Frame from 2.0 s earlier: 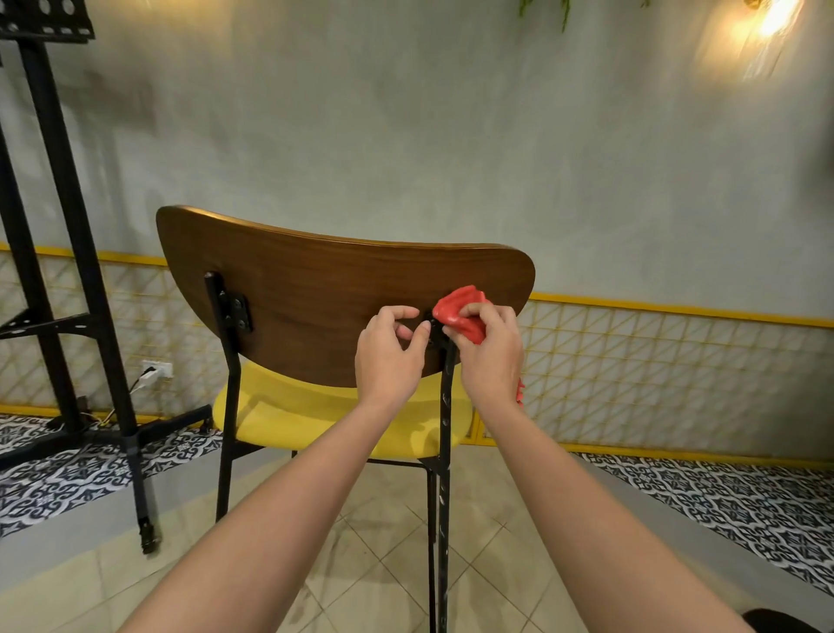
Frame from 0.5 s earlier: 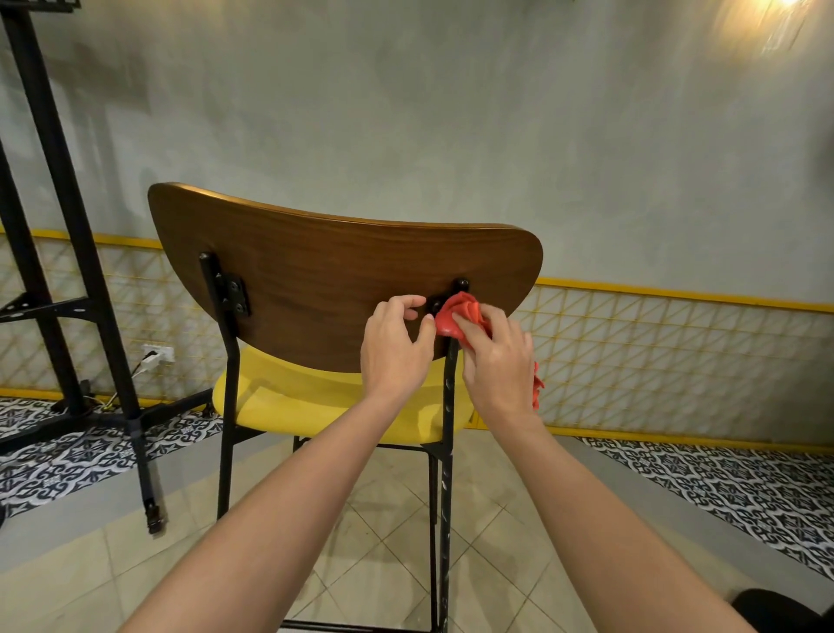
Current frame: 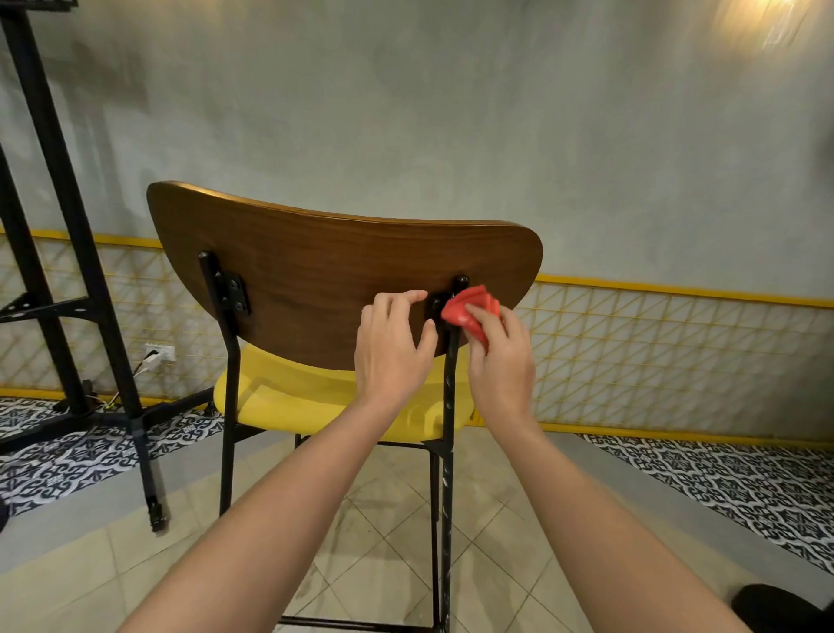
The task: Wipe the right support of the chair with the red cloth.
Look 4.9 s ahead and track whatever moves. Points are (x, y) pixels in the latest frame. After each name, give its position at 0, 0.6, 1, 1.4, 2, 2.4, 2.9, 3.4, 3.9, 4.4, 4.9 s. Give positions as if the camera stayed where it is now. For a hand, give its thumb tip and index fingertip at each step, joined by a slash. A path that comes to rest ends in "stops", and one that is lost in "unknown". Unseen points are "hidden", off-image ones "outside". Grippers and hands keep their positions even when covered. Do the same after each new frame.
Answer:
red cloth: (470, 311) (482, 309) (472, 335) (454, 361) (455, 354) (448, 382) (453, 368) (452, 355) (451, 385) (452, 390) (452, 405)
left hand: (428, 317)/(421, 291) (429, 350)/(420, 297) (431, 353)/(422, 300) (434, 364)/(425, 314) (428, 377)/(424, 327) (433, 390)/(428, 340) (429, 382)/(425, 332) (429, 375)/(422, 320) (431, 394)/(424, 345) (425, 400)/(418, 363) (428, 401)/(421, 369)
right hand: (472, 330)/(471, 305) (474, 315)/(478, 301) (469, 351)/(467, 335) (459, 375)/(450, 357) (457, 368)/(450, 348) (446, 394)/(442, 376) (452, 380)/(447, 361) (454, 365)/(448, 349) (457, 395)/(445, 381) (457, 400)/(448, 386) (454, 417)/(447, 407)

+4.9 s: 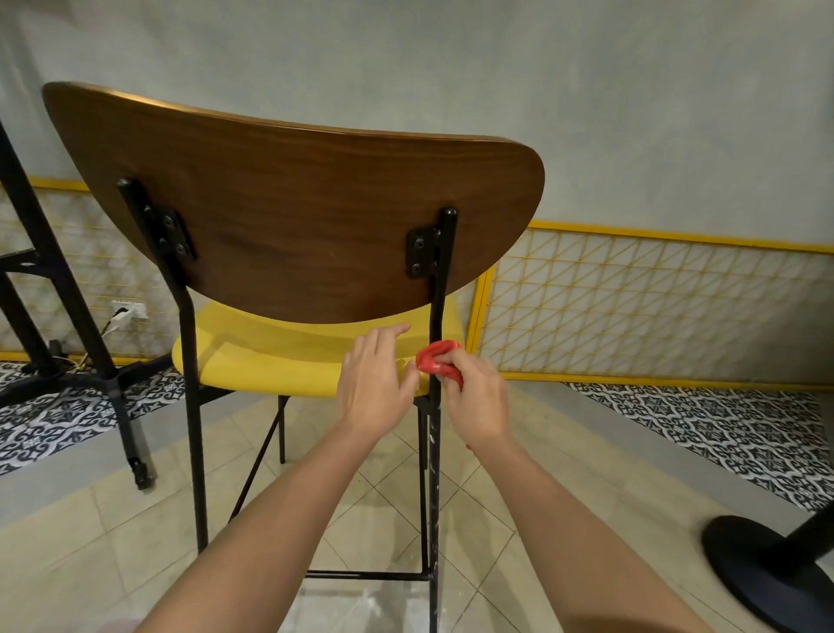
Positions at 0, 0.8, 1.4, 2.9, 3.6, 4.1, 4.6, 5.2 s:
red cloth: (439, 360) (442, 376) (457, 367) (455, 417) (443, 417) (433, 434) (434, 443) (433, 450)
left hand: (413, 356)/(404, 321) (402, 370)/(394, 335) (410, 360)/(400, 327) (411, 405)/(406, 365) (414, 410)/(406, 368) (404, 431)/(401, 399) (400, 438)/(393, 408) (404, 439)/(398, 408)
right hand: (442, 372)/(434, 362) (452, 391)/(440, 375) (451, 350)/(450, 339) (447, 413)/(444, 402) (444, 429)/(434, 416) (432, 448)/(423, 426) (446, 472)/(428, 451) (443, 477)/(430, 457)

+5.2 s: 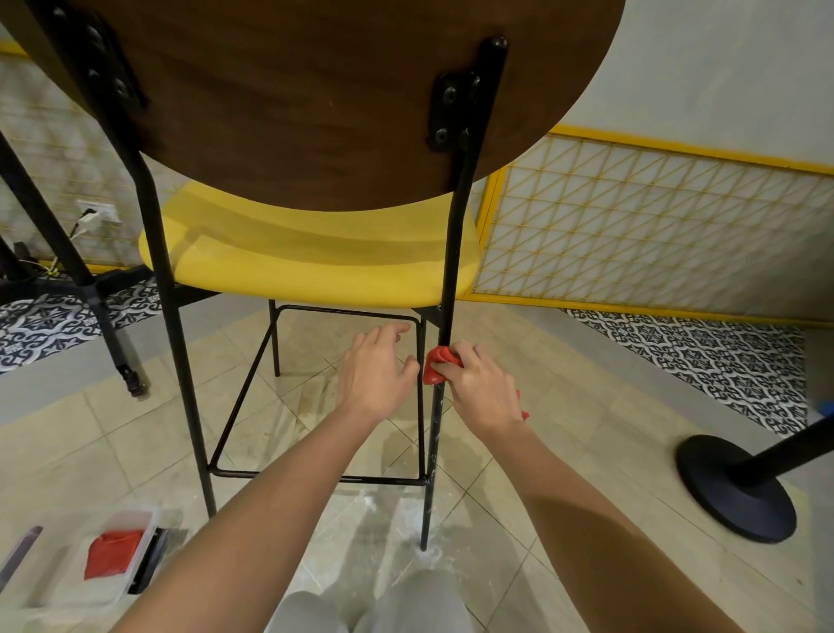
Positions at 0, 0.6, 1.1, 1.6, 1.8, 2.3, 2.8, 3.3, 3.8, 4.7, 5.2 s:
red cloth: (440, 364) (438, 333) (455, 334) (458, 375) (464, 379) (459, 413) (457, 422) (459, 380) (439, 387) (438, 375) (469, 350)
left hand: (410, 351)/(404, 319) (413, 334)/(406, 304) (416, 337)/(414, 308) (418, 348)/(413, 320) (418, 352)/(414, 325) (419, 360)/(410, 335) (419, 373)/(410, 349) (416, 370)/(408, 346) (411, 375)/(401, 351) (403, 372)/(394, 347) (411, 362)/(401, 340)
right hand: (450, 392)/(437, 371) (447, 361)/(436, 342) (462, 352)/(457, 336) (450, 353)/(456, 340) (457, 357)/(460, 341) (452, 381)/(445, 375) (444, 394)/(448, 392) (449, 385)/(451, 377) (436, 400)/(433, 386) (448, 391)/(436, 373) (468, 350)/(469, 331)

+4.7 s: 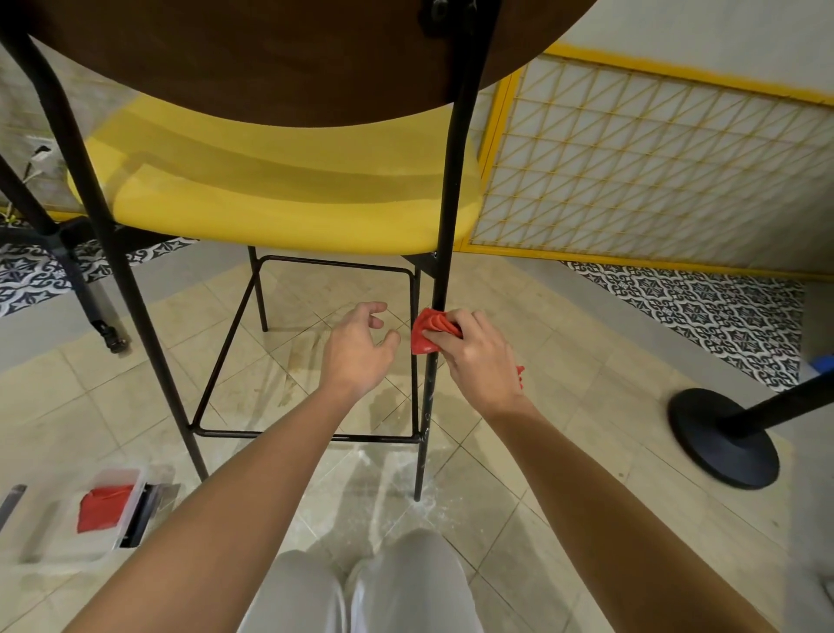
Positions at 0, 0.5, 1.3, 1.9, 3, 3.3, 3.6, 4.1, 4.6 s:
red cloth: (433, 332) (468, 304) (449, 332) (449, 318) (434, 409) (437, 390) (438, 385) (435, 389) (427, 437)
left hand: (393, 329)/(383, 301) (402, 318)/(391, 292) (409, 318)/(403, 293) (412, 325)/(407, 304) (410, 357)/(407, 337) (413, 362)/(408, 343) (411, 361)/(407, 343) (416, 364)/(413, 346) (439, 395)/(429, 392)
right hand: (443, 349)/(430, 330) (467, 304)/(469, 282) (446, 299)/(459, 280) (440, 286)/(454, 282) (440, 377)/(443, 377) (441, 359)/(445, 359) (439, 361)/(438, 360) (437, 362)/(442, 359) (430, 418)/(441, 387)

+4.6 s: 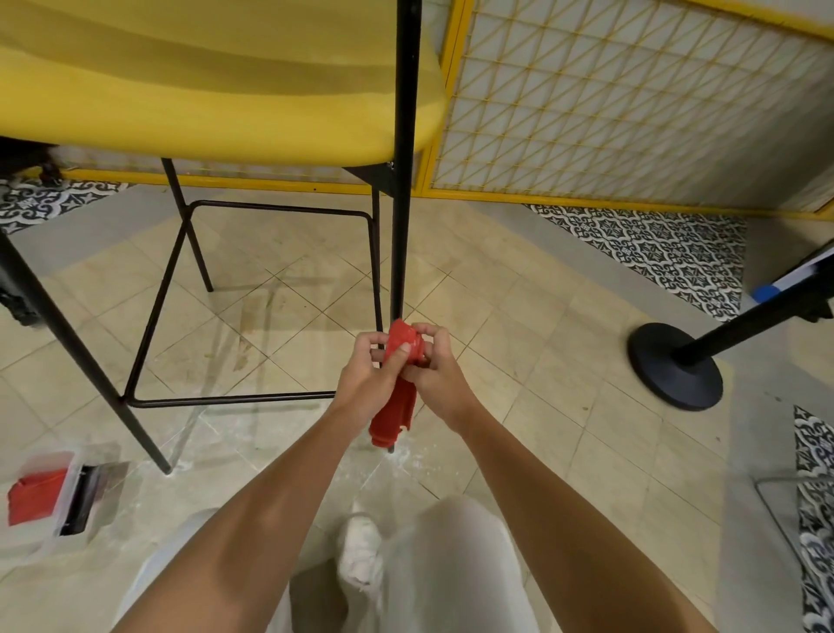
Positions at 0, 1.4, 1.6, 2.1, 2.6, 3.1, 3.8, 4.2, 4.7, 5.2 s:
red cloth: (396, 385) (398, 362) (389, 378) (388, 378) (388, 380) (413, 410) (399, 378) (404, 382) (403, 395) (399, 403)
left hand: (407, 339)/(396, 337) (397, 338)/(387, 330) (394, 347)/(380, 343) (386, 343)/(390, 333) (382, 342)/(386, 337) (401, 370)/(409, 372) (364, 338)/(371, 333) (374, 346)/(379, 341) (373, 358)/(378, 352) (376, 360)/(380, 357)
right hand: (398, 364)/(408, 331) (415, 314)/(397, 327) (422, 323)/(404, 333) (412, 319)/(391, 332) (414, 326)/(394, 334) (408, 369)/(408, 374) (405, 342)/(402, 340) (407, 347)/(405, 341) (404, 362)/(404, 350) (400, 370)/(397, 362)

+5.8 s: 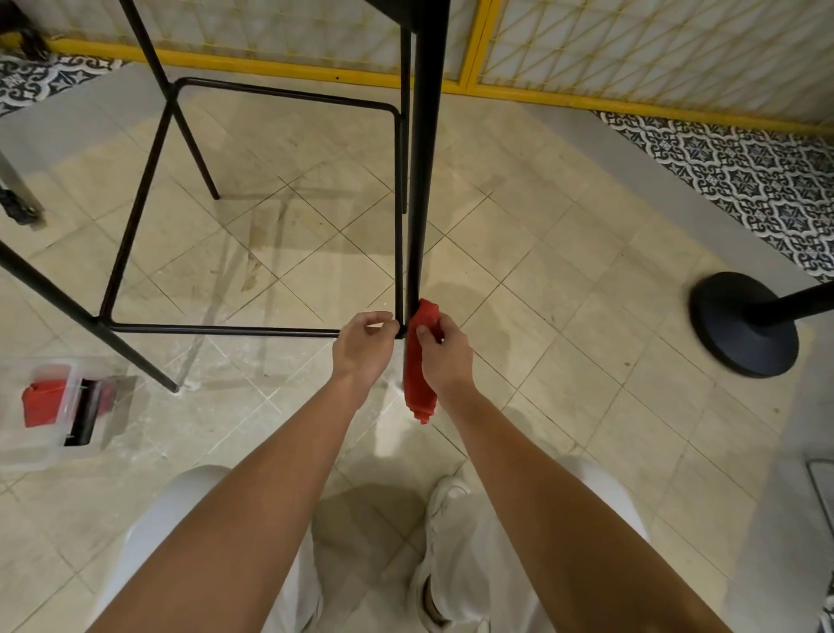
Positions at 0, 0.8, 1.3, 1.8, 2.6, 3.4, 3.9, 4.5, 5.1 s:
red cloth: (420, 359) (376, 343) (390, 341) (402, 312) (392, 316) (404, 357) (408, 387) (404, 358) (406, 356)
left hand: (392, 319)/(394, 313) (377, 319)/(370, 301) (395, 318)/(387, 312) (400, 313)/(404, 306) (397, 319)/(396, 304) (404, 339)/(390, 324) (411, 363)/(408, 345) (373, 332)/(386, 317) (394, 317)/(401, 304)
right hand: (425, 324)/(423, 314) (429, 352)/(430, 324) (421, 335)/(431, 302) (423, 331)/(431, 301) (429, 317)/(428, 304) (445, 333)/(443, 321) (411, 350)/(405, 350) (424, 328)/(428, 324) (415, 326)/(416, 327)

